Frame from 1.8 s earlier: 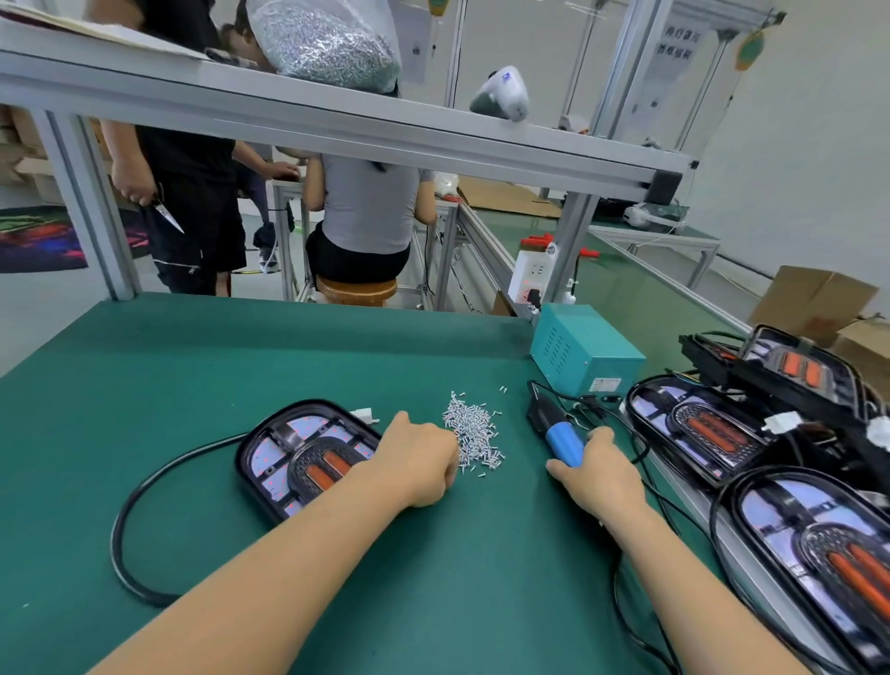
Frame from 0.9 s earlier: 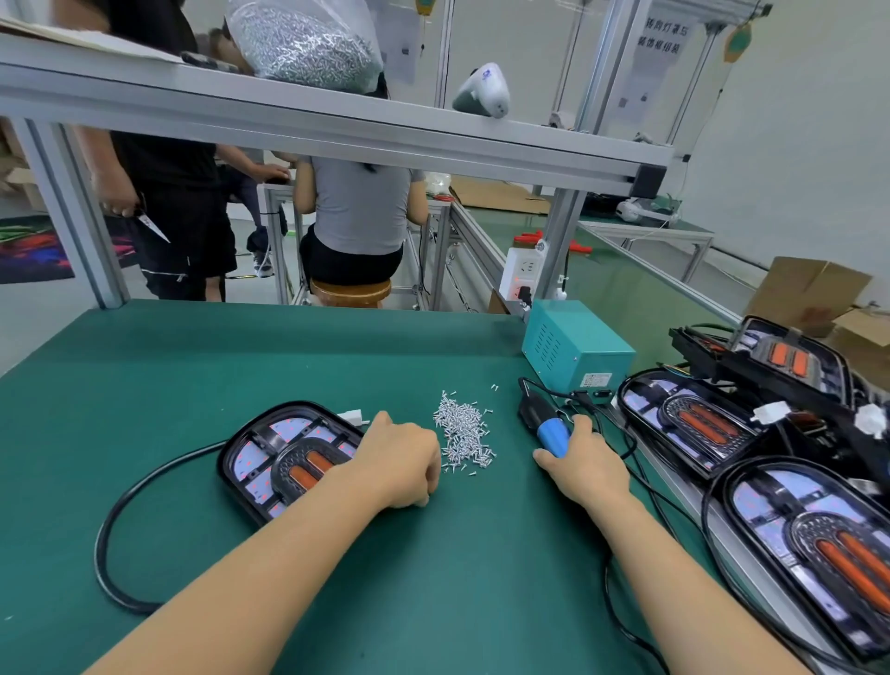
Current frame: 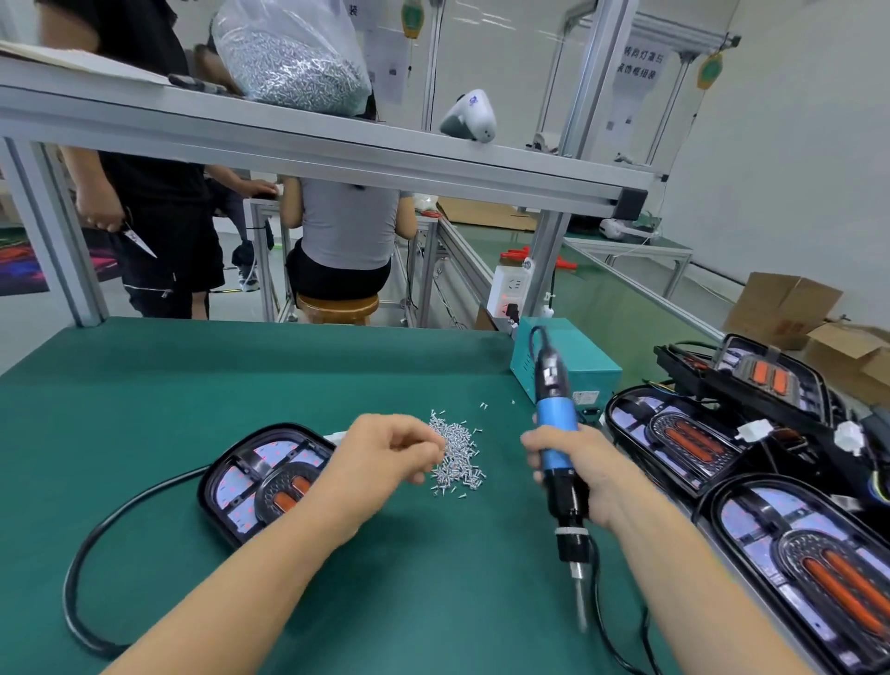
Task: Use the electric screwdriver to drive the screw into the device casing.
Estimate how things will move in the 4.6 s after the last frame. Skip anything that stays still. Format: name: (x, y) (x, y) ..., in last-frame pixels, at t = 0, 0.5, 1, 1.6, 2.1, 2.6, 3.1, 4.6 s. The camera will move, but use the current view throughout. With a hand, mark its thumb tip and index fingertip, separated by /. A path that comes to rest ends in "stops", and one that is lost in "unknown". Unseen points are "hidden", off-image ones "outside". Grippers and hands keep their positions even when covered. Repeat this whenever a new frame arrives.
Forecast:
blue and black electric screwdriver: (558, 434) (594, 342) (559, 322) (557, 336) (508, 352) (467, 363) (412, 348) (380, 339)
black device casing with orange strips and cable: (285, 490) (285, 490) (285, 490) (285, 490) (285, 490) (285, 490) (301, 503) (317, 507)
small silver screw: hidden hidden (354, 430) (355, 424) (325, 421) (305, 437) (275, 446) (271, 453)
left hand: (431, 449)/(444, 452) (381, 436)/(387, 429) (359, 435)/(363, 429) (354, 433)/(367, 423) (319, 427)/(328, 417) (247, 437)/(213, 439) (299, 463)/(267, 447) (307, 465)/(270, 445)
right hand: (517, 446)/(528, 431) (553, 296)/(577, 292) (523, 270)/(552, 266) (515, 298)/(543, 280) (455, 321)/(491, 290) (421, 338)/(455, 309) (362, 338)/(396, 304) (324, 343)/(348, 301)

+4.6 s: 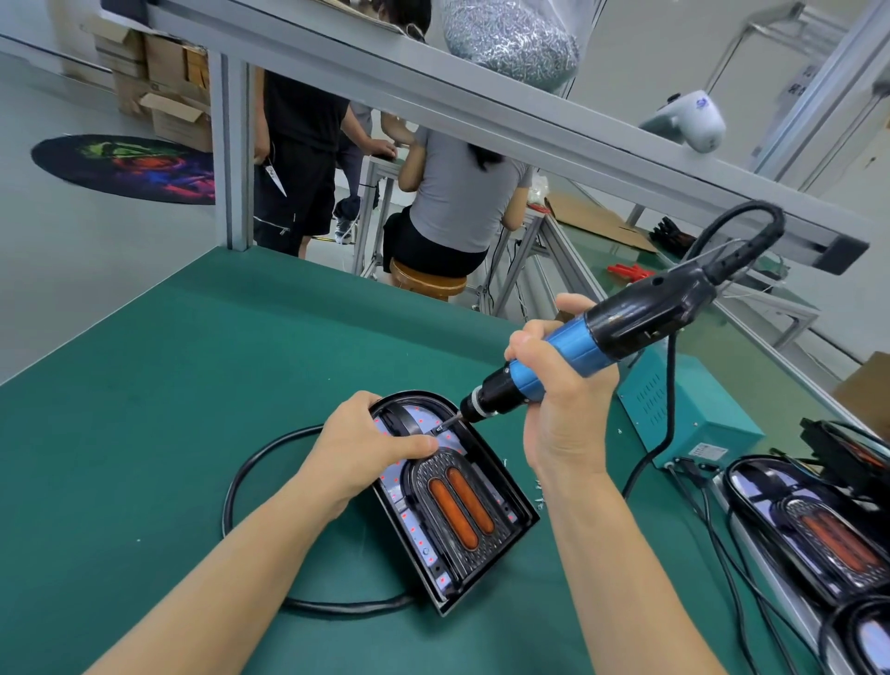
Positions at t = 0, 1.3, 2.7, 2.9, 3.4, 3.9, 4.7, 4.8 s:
blue and black electric screwdriver: (576, 349) (642, 358) (670, 364) (666, 366) (654, 373) (650, 374) (585, 361) (588, 358)
small silver screw: (435, 433) (437, 401) (449, 413) (449, 417) (440, 405) (439, 413) (434, 423) (436, 420)
left hand: (438, 446)/(400, 414) (432, 408)/(441, 407) (446, 420)/(460, 419) (443, 423)/(452, 426) (435, 401)/(442, 403) (434, 419)/(449, 415) (428, 449)/(370, 405) (430, 448)/(376, 405)
right hand: (512, 336)/(550, 300) (591, 322)/(634, 301) (615, 328)/(656, 303) (614, 330)/(653, 306) (599, 336)/(643, 306) (600, 341)/(640, 307) (525, 344)/(568, 305) (529, 342)/(571, 305)

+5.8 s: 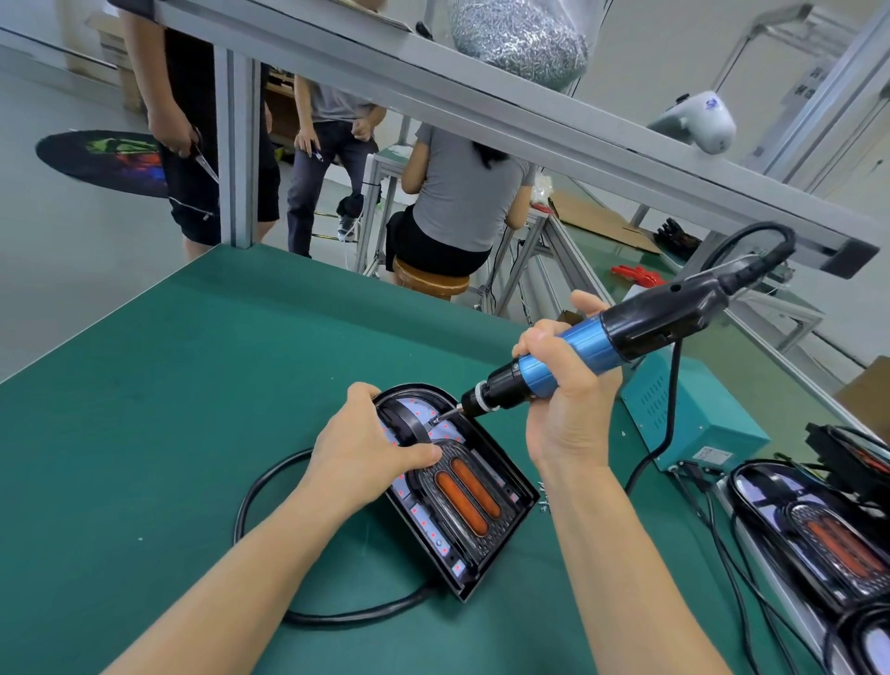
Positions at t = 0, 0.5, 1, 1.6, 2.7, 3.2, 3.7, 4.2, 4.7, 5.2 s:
blue and black electric screwdriver: (583, 349) (567, 343) (574, 343) (608, 373) (853, 517) (861, 515) (882, 514) (815, 478) (779, 460) (775, 459)
left hand: (442, 447)/(385, 397) (448, 448)/(393, 391) (442, 447)/(388, 398) (428, 445)/(371, 397) (528, 477)/(553, 491) (544, 489)/(553, 501) (571, 468)/(572, 473) (506, 465)/(526, 461) (508, 472)/(515, 458) (508, 473)/(523, 462)
right hand: (523, 335)/(566, 295) (504, 343)/(539, 289) (512, 331)/(547, 327) (555, 348)/(599, 321) (804, 460)/(877, 465) (811, 460)/(876, 458) (838, 456)/outside (794, 424)/(831, 416) (737, 400)/(791, 396) (735, 403)/(791, 396)

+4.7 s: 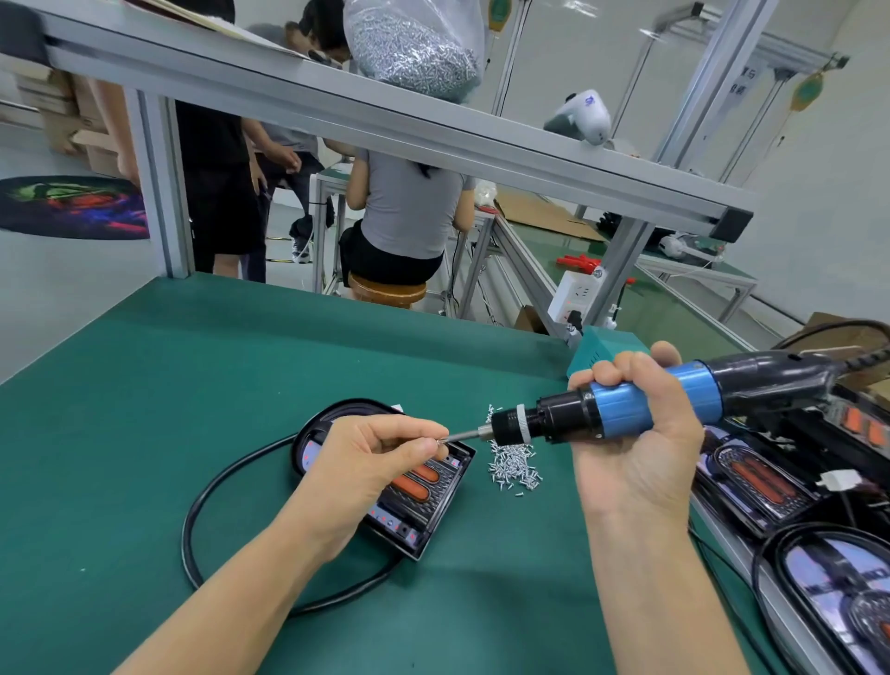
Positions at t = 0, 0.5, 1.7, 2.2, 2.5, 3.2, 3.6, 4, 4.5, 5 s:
blue and black electric screwdriver: (651, 399) (647, 398) (586, 396) (579, 393) (581, 407) (698, 490) (739, 511) (731, 510) (741, 508) (739, 485)
small silver screw: (441, 441) (446, 438) (458, 451) hidden hidden hidden hidden hidden hidden hidden
left hand: (435, 449)/(444, 438) (439, 452)/(449, 439) (443, 436)/(445, 447) (440, 438)/(442, 449) (437, 443)/(441, 455) (491, 407)/(491, 421) (483, 434)/(497, 442) (496, 451)/(506, 451) (510, 439)/(524, 448) (524, 435)/(524, 426)
right hand: (613, 353)/(654, 344) (611, 356)/(653, 343) (535, 376)/(574, 354) (531, 375)/(559, 366) (535, 382)/(564, 370) (666, 440)/(708, 436) (699, 458)/(745, 453) (693, 458)/(739, 455) (706, 458)/(746, 452) (698, 433)/(749, 430)

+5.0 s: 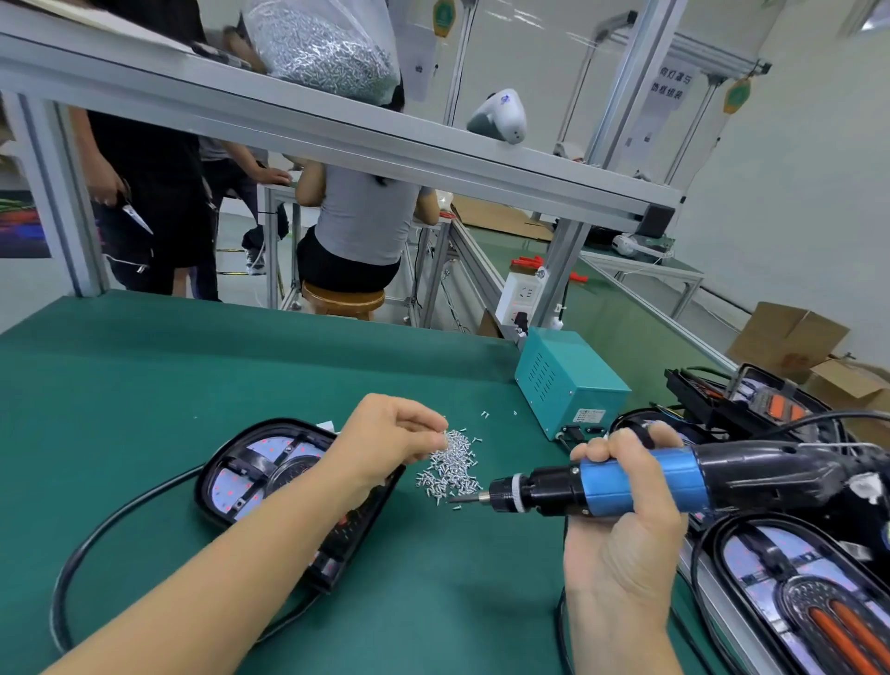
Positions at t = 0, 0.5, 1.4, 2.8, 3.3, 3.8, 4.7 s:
blue and black electric screwdriver: (644, 484) (565, 430) (492, 405) (302, 401) (319, 403) (531, 501) (638, 581)
small silver screw: (446, 436) (340, 462) (283, 462) (163, 519) hidden hidden hidden
left hand: (446, 445)/(445, 435) (334, 478)/(347, 462) (278, 475)/(296, 451) (213, 486)/(220, 490) (212, 484)/(219, 489) (226, 462)/(234, 464) (415, 468)/(430, 473)
right hand: (606, 432)/(651, 426) (543, 381)/(580, 367) (463, 364)/(499, 343) (250, 395)/(259, 382) (263, 391)/(299, 352) (496, 463)/(522, 441) (612, 526)/(660, 520)

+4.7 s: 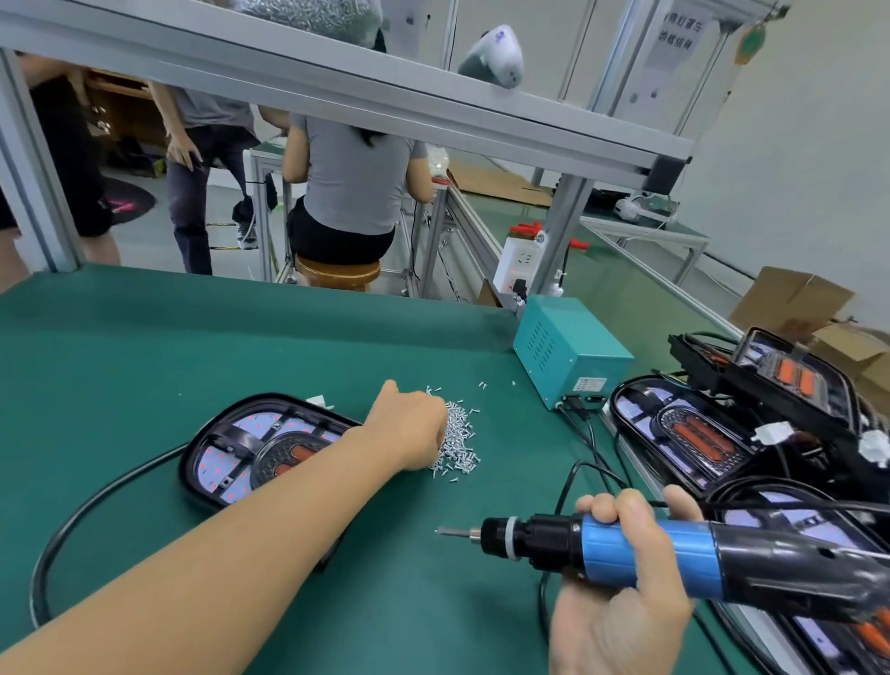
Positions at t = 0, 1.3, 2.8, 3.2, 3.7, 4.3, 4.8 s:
blue and black electric screwdriver: (654, 557) (632, 551) (626, 479) (595, 463) (585, 467) (574, 465) (587, 463)
small silver screw: hidden hidden (347, 489) (317, 487) (312, 492) (302, 481) (315, 471)
left hand: (420, 441)/(435, 445) (442, 422)/(457, 433) (333, 491)/(349, 485) (312, 493)/(324, 499) (308, 501)/(319, 506) (290, 495)/(315, 471) (300, 485)/(331, 468)
right hand: (627, 501)/(678, 494) (588, 496)/(646, 484) (599, 427)/(649, 403) (561, 408)/(616, 380) (548, 414)/(604, 382) (544, 413)/(589, 384) (544, 415)/(600, 376)

